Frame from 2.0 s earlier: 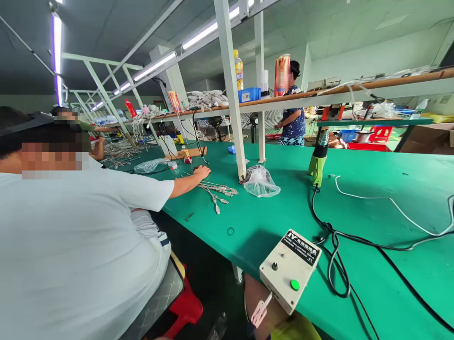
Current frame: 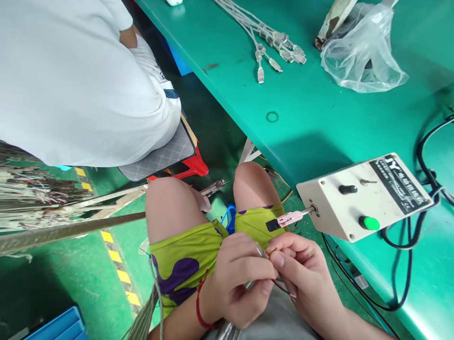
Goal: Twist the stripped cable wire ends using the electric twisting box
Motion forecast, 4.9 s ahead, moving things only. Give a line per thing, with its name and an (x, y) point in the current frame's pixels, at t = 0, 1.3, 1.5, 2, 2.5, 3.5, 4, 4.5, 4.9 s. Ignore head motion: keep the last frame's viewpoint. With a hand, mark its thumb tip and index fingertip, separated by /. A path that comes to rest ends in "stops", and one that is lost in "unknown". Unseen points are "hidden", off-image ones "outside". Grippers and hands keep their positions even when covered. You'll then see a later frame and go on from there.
grey cable with stripped wire ends: (264, 259) (249, 247) (250, 241) (252, 234) (255, 233) (256, 235) (248, 233) (236, 239) (242, 240)
left hand: (269, 281)/(277, 280) (251, 242)/(258, 245) (249, 234)/(255, 238) (252, 230)/(257, 232) (254, 231)/(259, 231) (254, 233)/(258, 231) (256, 232)/(258, 231) (242, 235)/(245, 237) (249, 239)/(251, 238)
right hand: (269, 252)/(266, 255) (295, 233)/(270, 241) (301, 223)/(274, 240) (303, 220)/(272, 211) (299, 218)/(274, 209) (296, 231)/(267, 245) unknown

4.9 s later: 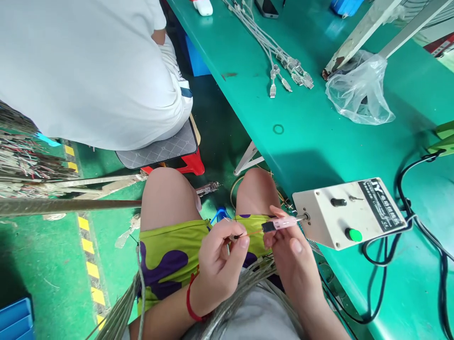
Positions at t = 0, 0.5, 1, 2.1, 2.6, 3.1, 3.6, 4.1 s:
grey cable with stripped wire ends: (238, 237) (240, 233) (247, 231) (247, 230) (244, 231) (240, 256) (279, 296) (270, 286)
left hand: (244, 237)/(247, 236) (247, 233)/(249, 231) (252, 231)/(255, 232) (252, 228)/(254, 231) (251, 231)/(253, 233) (245, 251)/(248, 252) (271, 285)/(286, 294) (264, 274)/(276, 281)
right hand: (290, 235)/(270, 215) (297, 215)/(269, 212) (296, 216)/(268, 212) (289, 242)/(261, 239) unknown

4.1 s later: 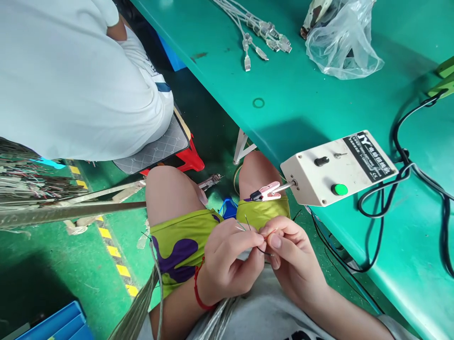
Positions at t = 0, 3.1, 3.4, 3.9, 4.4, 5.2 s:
grey cable with stripped wire ends: (260, 247) (248, 258) (248, 256) (243, 246) (233, 213) (238, 205)
right hand: (269, 236)/(265, 239) (262, 247)/(261, 253) (261, 249)/(260, 252) (254, 241)/(255, 243) (278, 189)/(259, 183) (281, 182)/(264, 186)

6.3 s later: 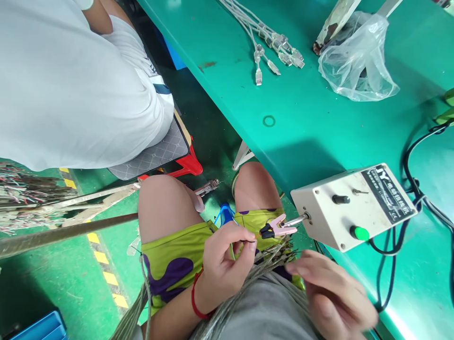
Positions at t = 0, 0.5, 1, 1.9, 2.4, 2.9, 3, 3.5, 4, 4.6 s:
grey cable with stripped wire ends: (248, 242) (243, 241) (235, 246) (244, 262) (245, 263) (245, 259) (247, 258) (245, 250) (248, 242) (251, 242)
left hand: (251, 239)/(254, 241) (250, 238)/(252, 240) (242, 243)/(243, 245) (250, 255)/(252, 261) (251, 255)/(253, 264) (249, 254)/(251, 261) (249, 252)/(250, 259) (247, 246)/(248, 249) (251, 242)/(251, 242) (253, 239)/(254, 240)

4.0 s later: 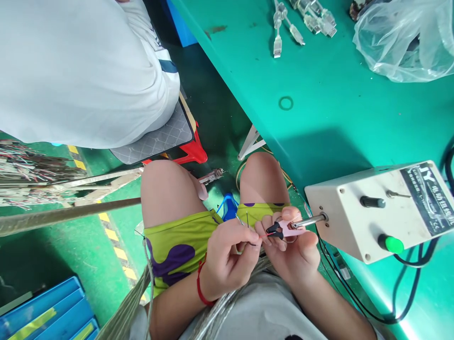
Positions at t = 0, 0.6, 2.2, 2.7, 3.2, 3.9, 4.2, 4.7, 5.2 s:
grey cable with stripped wire ends: (253, 239) (255, 239) (253, 239) (252, 239) (248, 266) (258, 308) (259, 305) (259, 300) (259, 305)
left hand: (256, 239)/(256, 241) (258, 236)/(259, 238) (258, 238)/(263, 242) (257, 240)/(261, 243) (251, 261)/(257, 272) (272, 333)/(273, 329) (273, 326)/(274, 322) (271, 311)/(267, 314) unknown

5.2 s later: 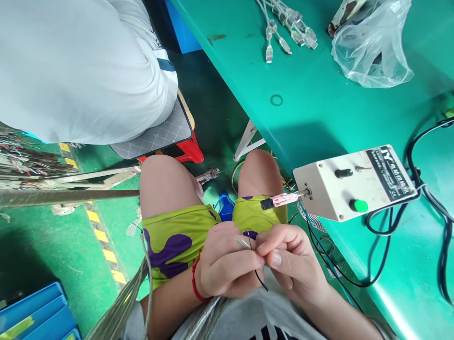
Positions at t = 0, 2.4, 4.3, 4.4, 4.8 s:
bundle of grey cables: (204, 317) hidden hidden (232, 223) (237, 233)

